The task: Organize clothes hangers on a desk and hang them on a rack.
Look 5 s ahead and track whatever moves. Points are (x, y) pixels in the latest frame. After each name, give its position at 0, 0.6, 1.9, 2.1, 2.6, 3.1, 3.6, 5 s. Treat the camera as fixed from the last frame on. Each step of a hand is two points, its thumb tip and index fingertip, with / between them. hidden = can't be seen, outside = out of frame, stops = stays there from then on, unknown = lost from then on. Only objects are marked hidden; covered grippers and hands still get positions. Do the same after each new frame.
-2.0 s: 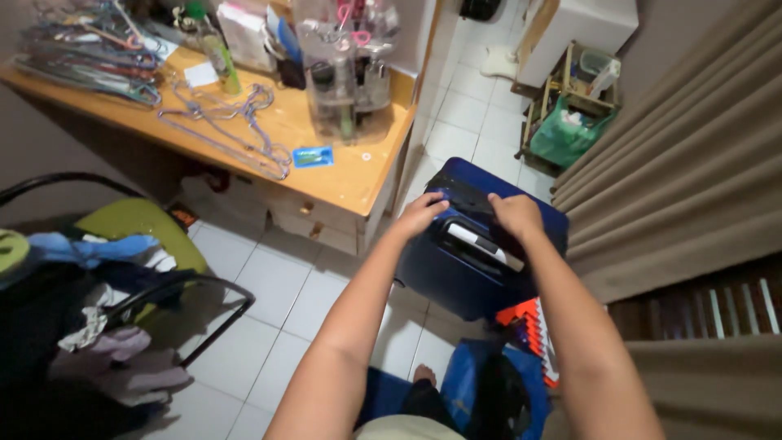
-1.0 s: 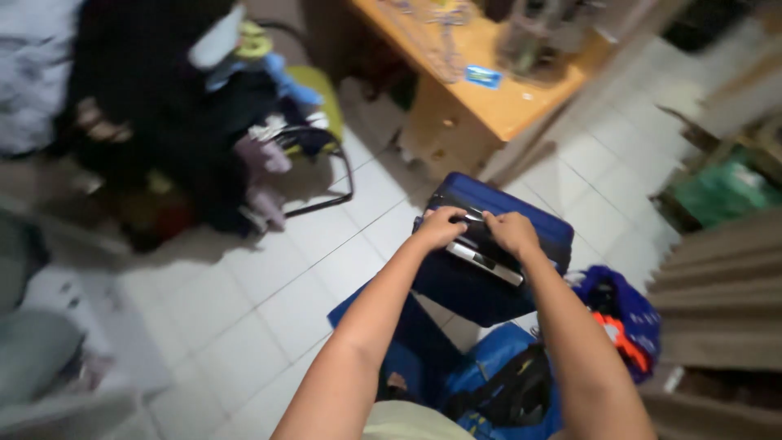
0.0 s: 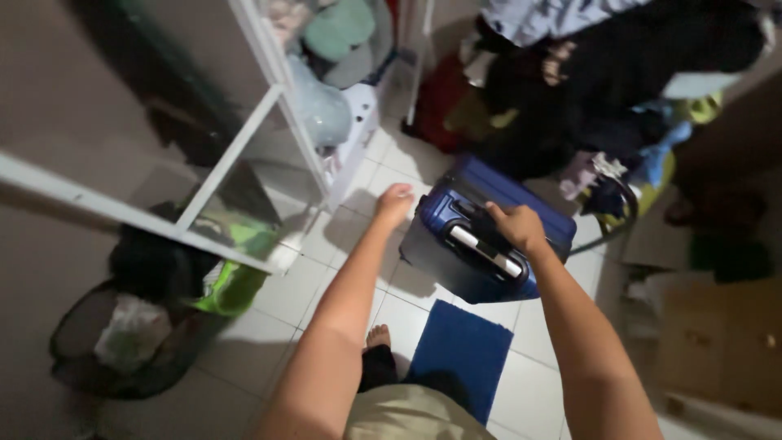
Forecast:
dark blue hard-shell suitcase: (486, 232) (416, 204) (478, 224) (497, 233) (525, 237) (515, 200) (471, 153) (387, 121)
white-framed glass wardrobe door: (183, 122) (201, 106) (273, 100) (320, 86) (365, 43) outside outside outside
left hand: (414, 198)/(410, 188) (208, 218)/(172, 224) (304, 185)/(286, 180) (342, 170)/(337, 165) (423, 129)/(415, 121) (441, 79)/(432, 70) (396, 49)/(387, 41) (334, 49)/(324, 43)
right hand: (488, 206)/(498, 225) (400, 169)/(418, 175) (461, 183)/(477, 195) (480, 189)/(495, 203) (523, 191)/(533, 209) (510, 165)/(520, 186) (471, 131)/(479, 153) (395, 145)/(392, 138)

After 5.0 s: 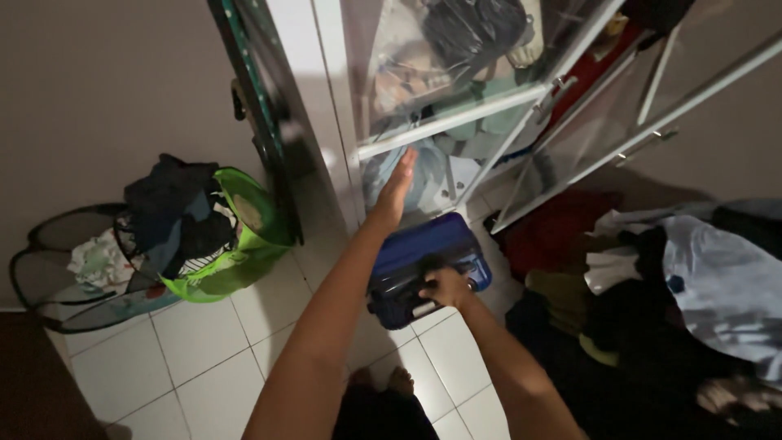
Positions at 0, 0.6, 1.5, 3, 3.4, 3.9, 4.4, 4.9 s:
dark blue hard-shell suitcase: (428, 269) (430, 264) (432, 265) (447, 264) stops
white-framed glass wardrobe door: (458, 86) (466, 107) (470, 117) outside outside outside outside hidden
left hand: (409, 168)/(410, 147) (420, 181)/(419, 155) (419, 188)/(419, 160) (464, 156)/(452, 159) (465, 154)/(453, 152) (477, 161)/(459, 152) (634, 240)/(617, 220) outside
right hand: (421, 297)/(426, 281) (424, 286)/(431, 273) (424, 286)/(430, 272) (558, 99)/(562, 103) (556, 96)/(555, 101) (553, 130)/(557, 133) (673, 265)/(675, 258) outside

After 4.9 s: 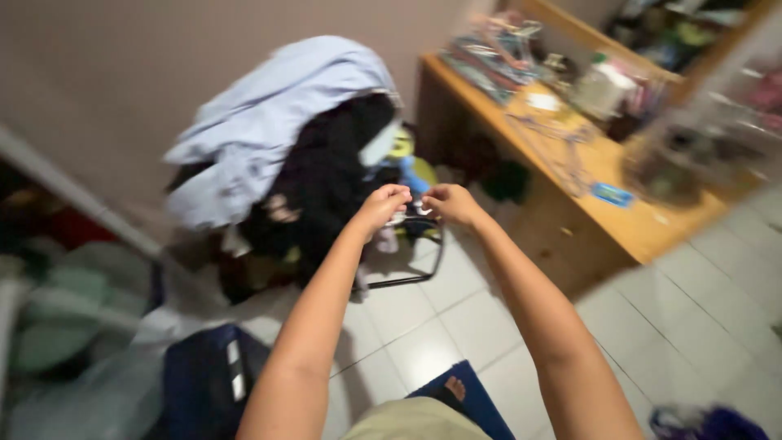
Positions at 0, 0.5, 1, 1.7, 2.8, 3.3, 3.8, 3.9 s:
small bunch of blue and purple wire hangers: (556, 147) (556, 147) (556, 147) (578, 145) (580, 145) (579, 144) (579, 138) (579, 137)
left hand: (406, 195)/(408, 192) (559, 202)/(557, 198) (577, 170)/(571, 158) (581, 134)/(579, 123) (603, 131)/(601, 122) (606, 135)/(604, 125) (619, 130)/(612, 120) (621, 128)/(612, 118)
right hand: (422, 200)/(421, 204) (596, 218)/(592, 224) (617, 181)/(616, 185) (590, 160)/(598, 165) (594, 159)/(599, 164) (599, 160)/(603, 162) (599, 151)/(606, 153) (599, 150)/(606, 152)

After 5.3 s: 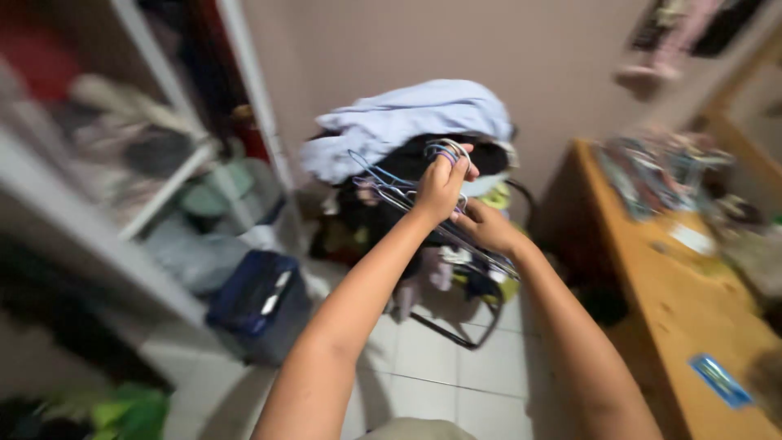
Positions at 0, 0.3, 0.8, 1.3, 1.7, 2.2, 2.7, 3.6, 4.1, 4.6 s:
small bunch of blue and purple wire hangers: (428, 205) (284, 211) (76, 252) outside outside outside outside outside outside outside
left hand: (464, 159)/(471, 150) (299, 144)/(308, 136) (56, 168)/(50, 161) outside outside outside outside outside outside outside
right hand: (451, 219)/(451, 215) (318, 208)/(329, 204) (121, 233)/(137, 225) outside outside outside outside outside outside outside

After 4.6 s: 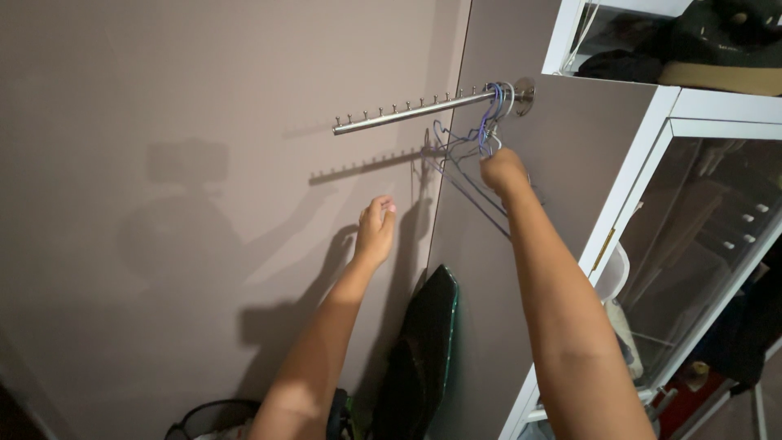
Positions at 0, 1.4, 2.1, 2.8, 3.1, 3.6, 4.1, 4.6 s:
left hand: (392, 208)/(389, 198) (399, 207)/(398, 197) (408, 210)/(409, 202) (500, 270)/(500, 290) (669, 405)/(663, 428) unknown
right hand: (482, 159)/(491, 173) (484, 145)/(502, 143) (507, 119)/(511, 125) (575, 217)/(568, 239) (719, 396)/(718, 431) unknown

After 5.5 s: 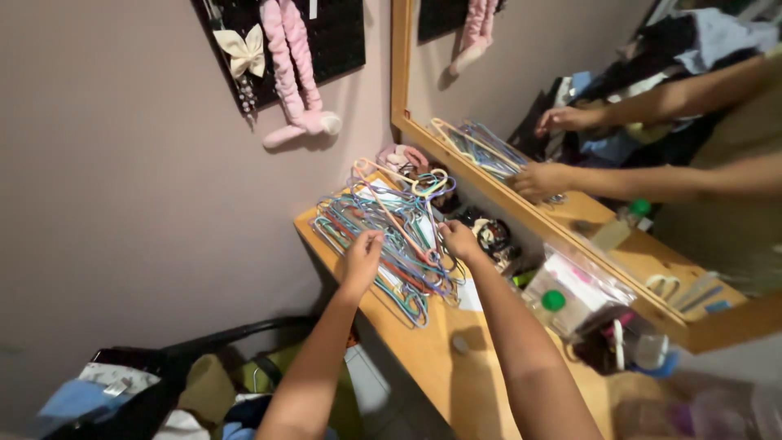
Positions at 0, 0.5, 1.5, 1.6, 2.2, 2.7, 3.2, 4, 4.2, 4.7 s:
bunch of multicolored hangers with a peach plastic one: (401, 218) (411, 216) (416, 224) (415, 222) (387, 229) (380, 290) (372, 424) outside outside outside
left hand: (380, 236)/(380, 234) (374, 228)/(375, 226) (368, 236)/(369, 233) (368, 236)/(369, 234) (388, 227)/(379, 209) (425, 255)/(391, 231) (388, 371)/(380, 350) outside outside unknown
right hand: (441, 223)/(444, 225) (432, 219)/(433, 228) (439, 222)/(436, 225) (438, 222)/(435, 225) (421, 231)/(419, 227) (417, 289)/(417, 271) (376, 437)/(398, 381) outside outside unknown

